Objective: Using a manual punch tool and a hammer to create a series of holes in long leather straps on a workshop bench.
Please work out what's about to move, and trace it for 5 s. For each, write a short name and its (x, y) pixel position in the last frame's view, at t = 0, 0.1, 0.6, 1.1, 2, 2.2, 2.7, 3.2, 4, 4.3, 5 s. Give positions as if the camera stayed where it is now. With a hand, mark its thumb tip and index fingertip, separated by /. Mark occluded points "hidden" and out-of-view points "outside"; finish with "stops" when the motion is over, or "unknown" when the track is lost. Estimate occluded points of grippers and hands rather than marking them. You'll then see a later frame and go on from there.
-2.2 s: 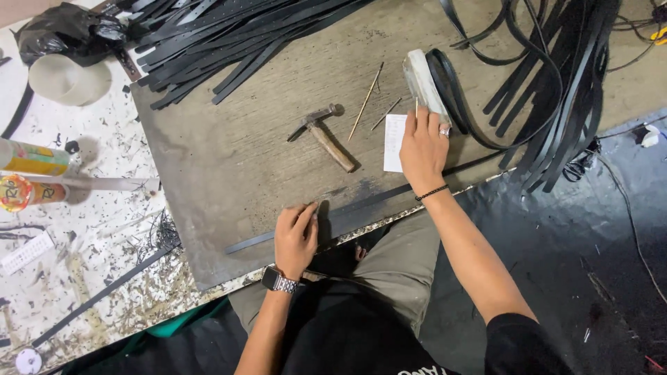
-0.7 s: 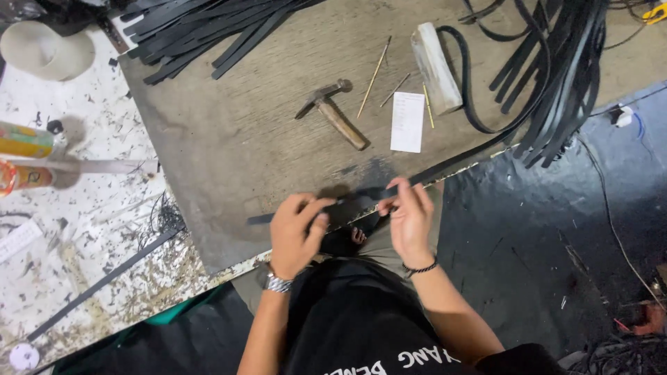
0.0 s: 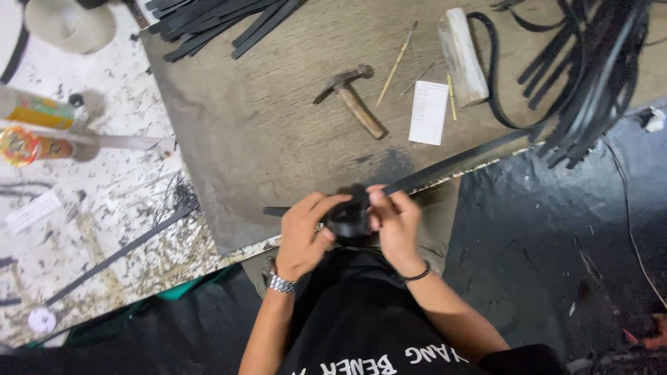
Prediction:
long black leather strap: (388, 191) (365, 201) (330, 205) (235, 121) (277, 120) (279, 122) (291, 118) (286, 123) (294, 130) stops
thin metal punch tool: (410, 75) (410, 75) (410, 75) (410, 75) (410, 75) (410, 75) (429, 69) (321, 187) (291, 182) (295, 182) (296, 183)
left hand: (332, 235)/(351, 197) (361, 255)/(348, 188) (308, 235)/(298, 216) (283, 207)/(268, 189) (311, 195)/(297, 168) (317, 199)/(300, 166) (318, 191)/(309, 167) (307, 189)/(302, 171) (295, 180)/(295, 177) (295, 179)/(296, 178) (301, 181)/(299, 180)
right hand: (373, 192)/(369, 192) (343, 210)/(346, 198) (335, 169)/(327, 177) outside (304, 166)/(298, 152) (302, 161)/(300, 150) (410, 83)/(417, 91) (324, 183)/(324, 183) (317, 198)/(308, 170) stops

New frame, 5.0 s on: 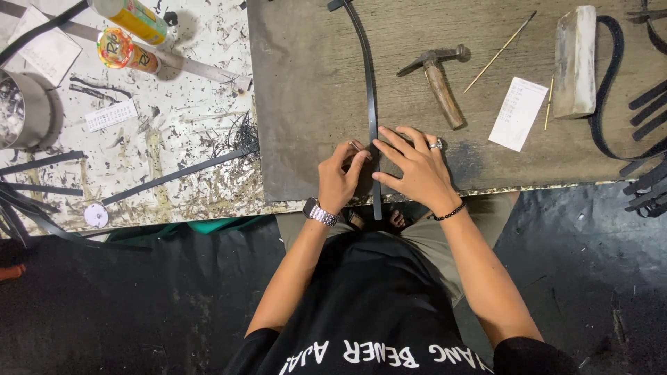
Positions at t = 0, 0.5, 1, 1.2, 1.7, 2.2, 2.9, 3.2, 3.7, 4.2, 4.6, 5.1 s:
wooden-handled hammer: (440, 84) (440, 84) (440, 84) (440, 84) (439, 84) (442, 157) (431, 167) (433, 112) (428, 116) stops
thin metal punch tool: (361, 150) (371, 156) (366, 149) (365, 148) (377, 159) (377, 162) (374, 164) (375, 161) (363, 153) (363, 152) (360, 144) (360, 145)
left hand: (364, 150)/(361, 148) (371, 160)/(377, 156) (370, 157)/(372, 151) (368, 157)/(370, 151) (378, 163)/(382, 159) (375, 166)/(382, 161) (372, 163)/(378, 161) (377, 165)/(380, 159) (365, 147)/(370, 148) (364, 146)/(365, 156) (360, 141)/(361, 146) (364, 146)/(365, 149)
right hand: (373, 173)/(373, 143) (400, 143)/(394, 127) (373, 177)/(375, 153) (371, 178)/(375, 154) (438, 114)/(455, 97) (430, 179)/(446, 195) (424, 189)/(446, 201) (426, 139)/(451, 118) (378, 173)/(381, 149) (375, 177)/(378, 160) (371, 183)/(374, 150) (372, 183)/(372, 151)

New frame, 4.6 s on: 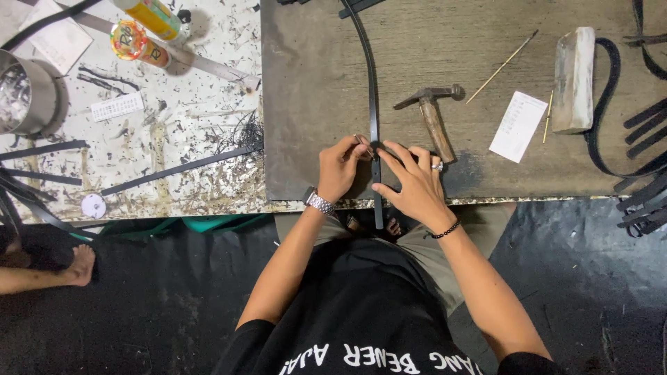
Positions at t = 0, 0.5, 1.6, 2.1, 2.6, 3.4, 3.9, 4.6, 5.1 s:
long black leather strap: (373, 98) (374, 99) (369, 93) (369, 93) (371, 89) stops
wooden-handled hammer: (432, 121) (432, 121) (423, 176) (458, 136) (433, 117) (433, 117) (433, 117) (463, 169) (414, 172)
thin metal punch tool: (366, 146) (365, 148) (382, 159) (384, 157) (367, 152) (362, 140) (370, 142) (379, 148) (377, 148)
left hand: (365, 143)/(366, 148) (368, 149)/(369, 152) (372, 160)/(383, 156) (371, 161)/(383, 158) (368, 147)/(370, 153) (364, 140)/(364, 142) (366, 150)/(372, 147) (369, 151)/(380, 147) (367, 153)/(379, 148)
right hand: (373, 186)/(378, 154) (374, 186)/(375, 155) (417, 198)/(437, 216) (447, 150)/(459, 172) (374, 177)/(376, 148) (368, 181)/(375, 146) (370, 180)/(384, 154) (433, 186)/(439, 203) (408, 192)/(429, 209)

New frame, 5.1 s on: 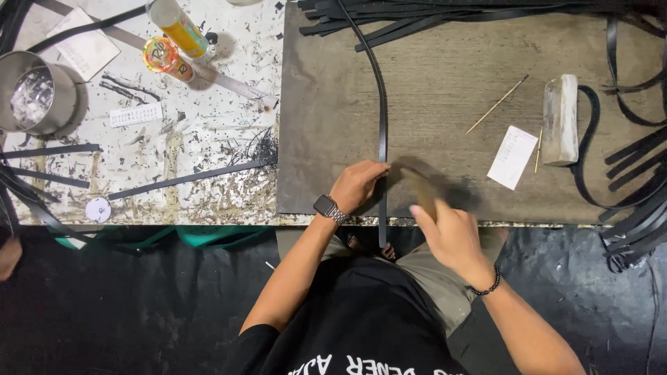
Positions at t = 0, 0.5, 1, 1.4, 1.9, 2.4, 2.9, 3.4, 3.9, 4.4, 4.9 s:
wooden-handled hammer: (422, 191) (440, 133) (443, 135) (443, 135) (443, 135) (455, 142) (455, 185) (447, 147) (443, 134) stops
thin metal punch tool: (387, 168) (389, 170) (360, 150) (373, 160) (378, 161) (386, 165) (388, 167) (386, 166) (373, 155) (374, 154) (378, 158)
left hand: (377, 172)/(389, 168) (388, 174)/(390, 168) (359, 145)/(360, 150) (377, 160)/(377, 164) (377, 165)/(379, 166) (377, 170)/(387, 166) (378, 170)/(387, 165) (375, 171)/(388, 165) (363, 143)/(370, 151) (376, 154)/(378, 159) (374, 162)/(378, 164)
right hand: (417, 209)/(435, 227) (420, 158)/(432, 143) (378, 198)/(381, 167) (378, 200)/(385, 164) (378, 199)/(385, 164) (439, 161)/(445, 171) (438, 205)/(445, 221) (432, 160)/(451, 170) (380, 185)/(385, 161) (378, 191)/(387, 164) (378, 189)/(390, 168)

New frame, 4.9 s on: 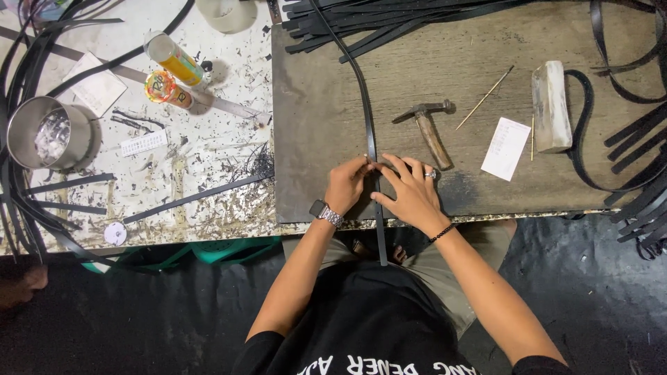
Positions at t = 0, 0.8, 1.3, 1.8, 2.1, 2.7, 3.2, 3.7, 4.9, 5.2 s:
wooden-handled hammer: (429, 133) (448, 190) (410, 179) (434, 134) (434, 134) (434, 134) (434, 134) (434, 134) (456, 181) (430, 156)
thin metal punch tool: (369, 162) (375, 166) (377, 164) (375, 166) (347, 150) (362, 157) (362, 157) (368, 159) (377, 165) (376, 164)
left hand: (366, 167)/(370, 168) (370, 171)/(376, 166) (369, 171)/(379, 165) (369, 171)/(375, 166) (344, 145)/(350, 150) (365, 159)/(366, 161) (365, 161)/(365, 161) (366, 166)/(371, 163) (368, 169)/(376, 166) (369, 171)/(376, 166)
right hand: (371, 193)/(381, 171) (414, 185)/(426, 182) (402, 196)/(425, 193) (372, 181)/(375, 158) (369, 192)/(368, 162) (368, 194)/(371, 161) (368, 195)/(371, 162) (371, 195)/(376, 165) (427, 199)/(438, 208) (422, 169)/(439, 170)

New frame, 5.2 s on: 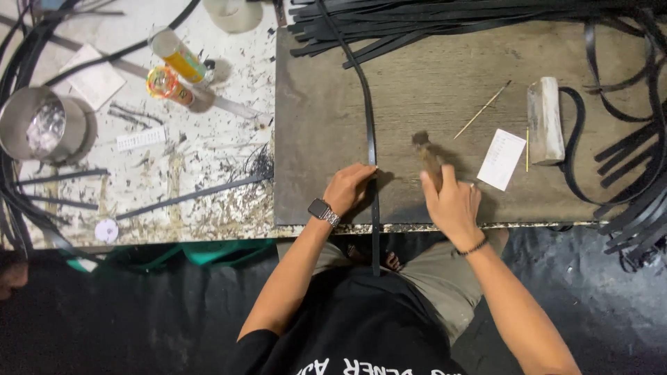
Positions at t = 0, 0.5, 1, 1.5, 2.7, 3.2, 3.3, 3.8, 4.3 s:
wooden-handled hammer: (430, 164) (433, 146) (433, 146) (433, 146) (481, 202) (404, 183) (417, 166) (429, 141) (429, 141)
thin metal punch tool: (376, 170) (367, 166) (358, 162) (361, 163) (374, 167) (374, 166) (376, 167) (374, 171) (357, 159)
left hand: (369, 176)/(376, 172) (370, 166)/(371, 170) (361, 160)/(364, 166) (363, 161)/(365, 167) (365, 172)/(373, 169) (365, 173)/(374, 172) (365, 173)/(374, 170) (373, 174)/(373, 173) (359, 156)/(362, 159)
right hand: (422, 176)/(438, 178) (376, 182)/(371, 161) (371, 194)/(371, 166) (371, 195)/(372, 167) (448, 197)/(452, 219) (400, 196)/(419, 199) (409, 183)/(425, 185) (376, 183)/(371, 159) (370, 185)/(370, 160)

